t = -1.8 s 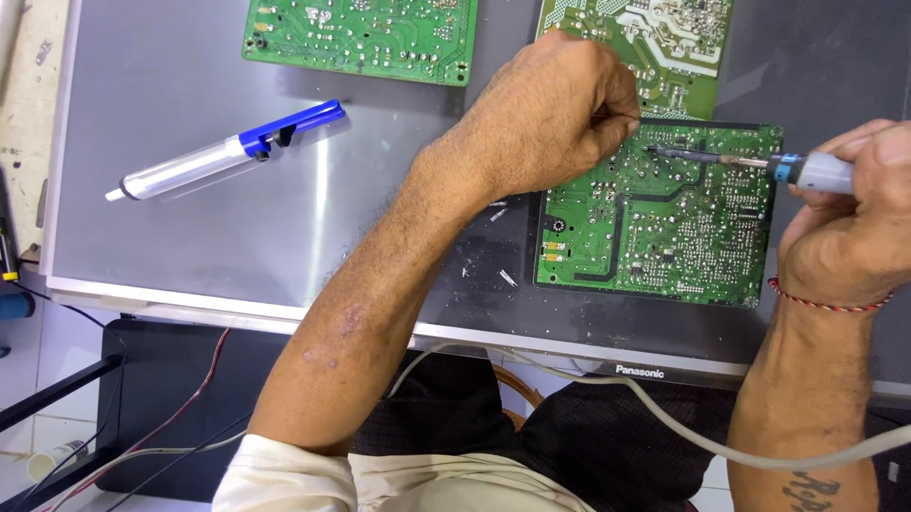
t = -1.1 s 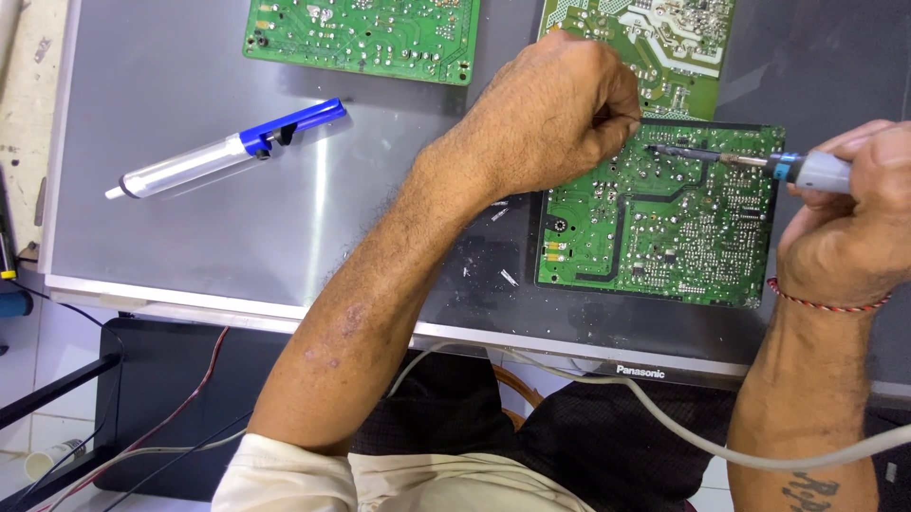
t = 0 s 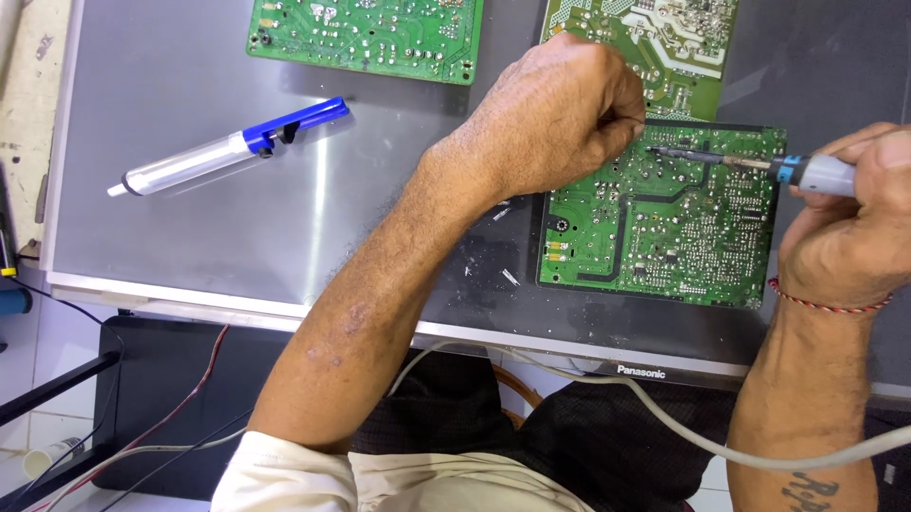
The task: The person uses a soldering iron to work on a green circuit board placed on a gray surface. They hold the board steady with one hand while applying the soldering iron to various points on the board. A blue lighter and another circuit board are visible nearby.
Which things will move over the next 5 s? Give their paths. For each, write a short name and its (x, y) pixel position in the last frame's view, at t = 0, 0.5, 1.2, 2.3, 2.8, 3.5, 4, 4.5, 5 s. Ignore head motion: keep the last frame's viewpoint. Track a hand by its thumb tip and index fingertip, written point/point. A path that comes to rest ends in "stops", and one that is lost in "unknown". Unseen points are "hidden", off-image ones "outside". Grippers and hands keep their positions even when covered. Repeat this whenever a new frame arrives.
left hand: (607, 122)/(586, 140) (608, 122)/(595, 144) (608, 121)/(598, 146) (634, 116)/(628, 125) (588, 136)/(595, 146) (586, 138)/(590, 150) (587, 134)/(590, 145) stops
right hand: (874, 156)/(848, 171) (865, 157)/(849, 179) (871, 154)/(847, 186) (885, 148)/(877, 167) (874, 141)/(860, 172) (873, 148)/(853, 178) stops

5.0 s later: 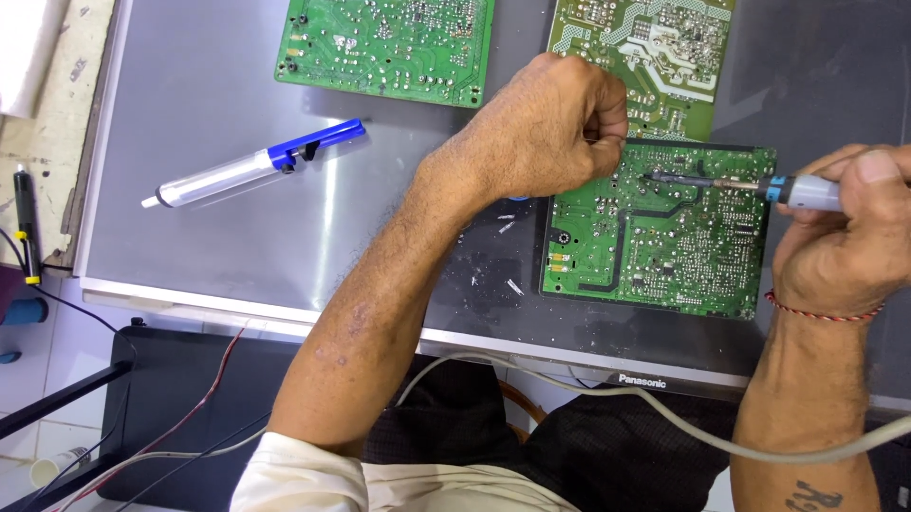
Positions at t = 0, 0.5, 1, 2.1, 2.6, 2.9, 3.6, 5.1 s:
gray and blue soldering iron: (781, 189) (793, 196) (785, 186) (770, 184) (771, 184) (769, 186) (769, 186) (758, 188)
right hand: (863, 169)/(839, 193) (873, 176)/(843, 191) (859, 170)/(836, 184) (851, 162)/(822, 180) (852, 157)/(821, 183) (847, 163)/(822, 184) (846, 163)/(826, 183) (833, 165)/(811, 186)

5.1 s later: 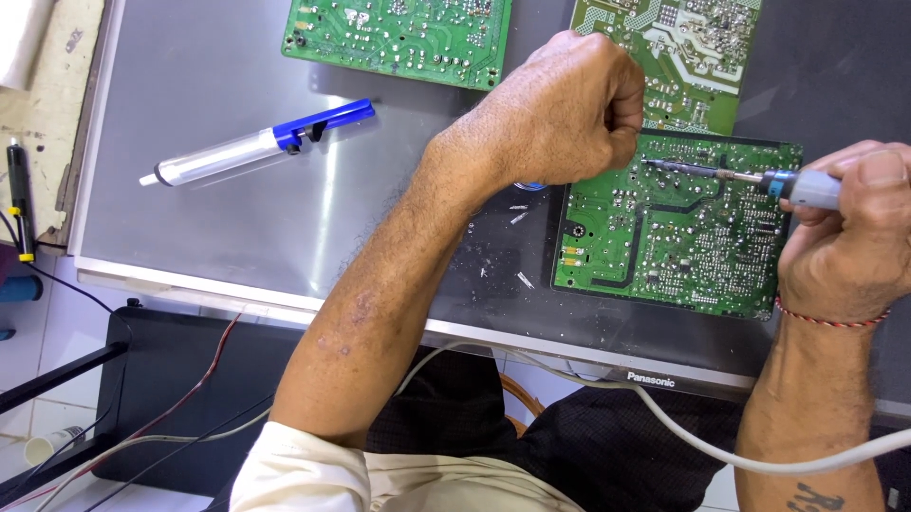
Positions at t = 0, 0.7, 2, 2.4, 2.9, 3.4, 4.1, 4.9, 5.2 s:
right hand: (865, 164)/(839, 185) (866, 166)/(840, 200) (859, 170)/(837, 207) (868, 165)/(838, 207) (861, 165)/(833, 203) (864, 165)/(834, 196) (865, 165)/(842, 214) (856, 172)/(843, 211) (861, 176)/(846, 197)

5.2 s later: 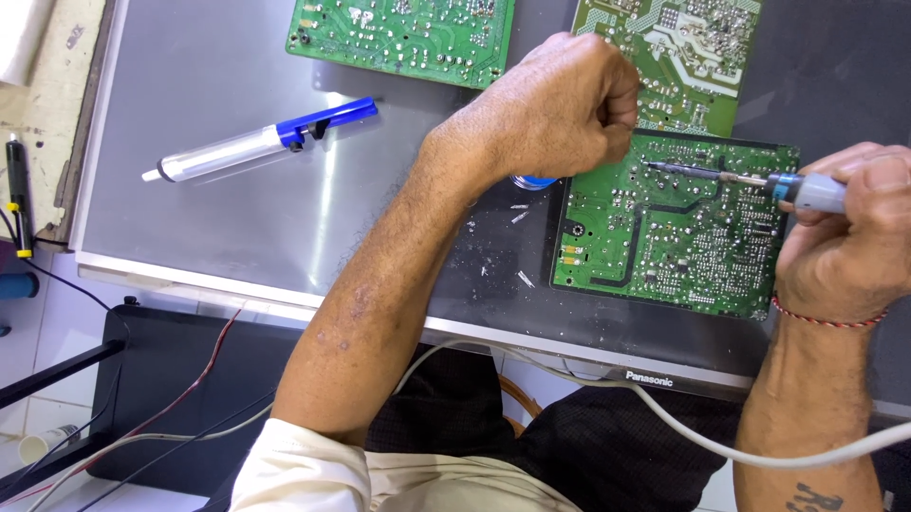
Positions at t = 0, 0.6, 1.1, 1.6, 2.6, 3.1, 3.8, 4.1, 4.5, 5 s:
gray and blue soldering iron: (787, 188) (779, 191) (774, 159) (770, 159) (766, 160) stops
thin solder wire: (636, 139) (634, 138) (621, 113) (618, 124) stops
left hand: (596, 134)/(596, 148) (598, 132)/(588, 147) (571, 94)/(588, 110) (568, 106)/(570, 126) (568, 113)/(577, 132) (572, 109)/(575, 130) (570, 106)/(576, 123) (572, 107)/(584, 132) stops
right hand: (858, 178)/(843, 198) (859, 175)/(833, 218) (860, 135)/(830, 153) (848, 138)/(824, 155) (842, 138)/(816, 154) stops

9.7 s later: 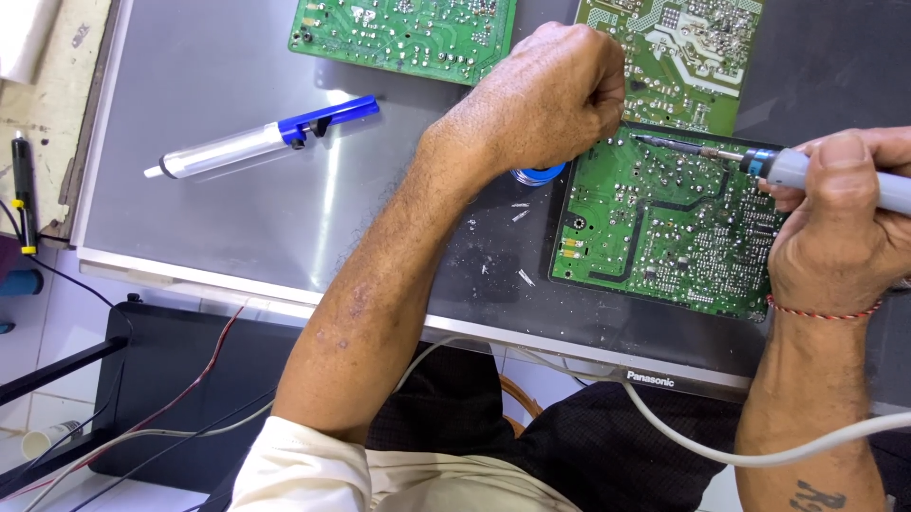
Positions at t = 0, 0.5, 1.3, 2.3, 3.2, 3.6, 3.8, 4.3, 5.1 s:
left hand: (574, 108)/(591, 137) (577, 106)/(586, 133) (576, 109)/(592, 133) (578, 109)/(589, 132) (587, 107)/(583, 119) (580, 111)/(582, 124) (585, 108)/(582, 121) (583, 112)/(588, 128) (583, 110)/(581, 119)

